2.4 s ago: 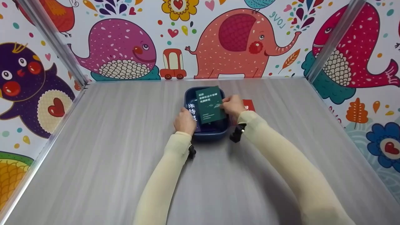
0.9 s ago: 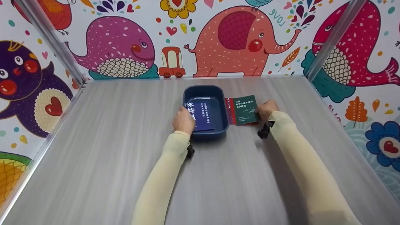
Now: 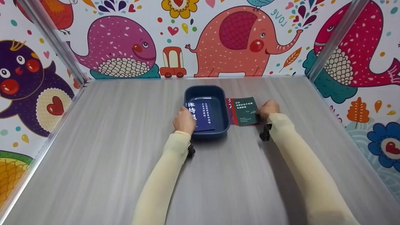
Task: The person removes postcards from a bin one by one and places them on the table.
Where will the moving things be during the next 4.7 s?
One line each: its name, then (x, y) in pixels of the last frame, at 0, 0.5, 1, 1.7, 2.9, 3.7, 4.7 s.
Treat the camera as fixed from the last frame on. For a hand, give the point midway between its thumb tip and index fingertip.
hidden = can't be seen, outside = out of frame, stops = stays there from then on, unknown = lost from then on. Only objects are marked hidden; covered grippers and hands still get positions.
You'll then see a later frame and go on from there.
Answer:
right hand: (259, 114) (260, 116) (260, 117) (260, 116) (227, 105) (210, 120) (206, 123)

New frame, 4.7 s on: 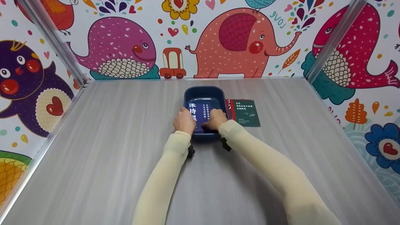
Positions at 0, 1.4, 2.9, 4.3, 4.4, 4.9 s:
blue postcard with large white characters: (201, 116) (200, 109) (231, 104) (248, 111) stops
right hand: (206, 124) (209, 113) (243, 111) (262, 114) stops

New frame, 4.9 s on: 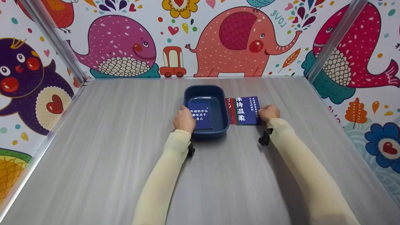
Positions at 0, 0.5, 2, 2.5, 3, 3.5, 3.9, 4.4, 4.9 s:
right hand: (260, 116) (260, 117) (248, 104) (224, 106) (208, 119) stops

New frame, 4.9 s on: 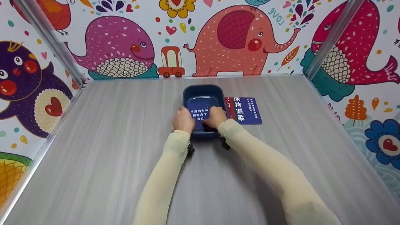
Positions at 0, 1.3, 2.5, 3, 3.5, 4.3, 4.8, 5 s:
blue postcard with three short lines of text: (199, 115) (198, 110) (220, 100) (235, 98) (248, 105) (250, 107) (249, 110) (249, 111)
right hand: (205, 121) (209, 117) (230, 107) (245, 106) (259, 111) (262, 114) stops

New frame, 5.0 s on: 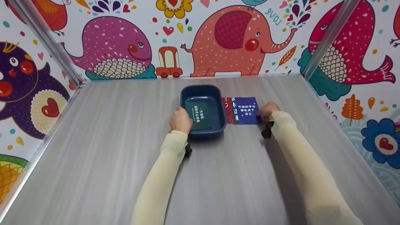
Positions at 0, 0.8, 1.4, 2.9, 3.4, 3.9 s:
right hand: (261, 115) (259, 117) (258, 114) (203, 122) (203, 123) (205, 120)

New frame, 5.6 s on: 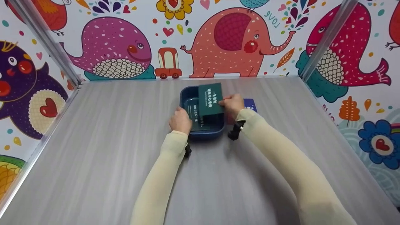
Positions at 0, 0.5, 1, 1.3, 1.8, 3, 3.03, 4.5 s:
green postcard with two bold lines of text: (211, 99) (238, 100) (247, 105) (247, 109) stops
right hand: (220, 105) (251, 104) (260, 108) (260, 112) (262, 112) (260, 111) (260, 110) (203, 121)

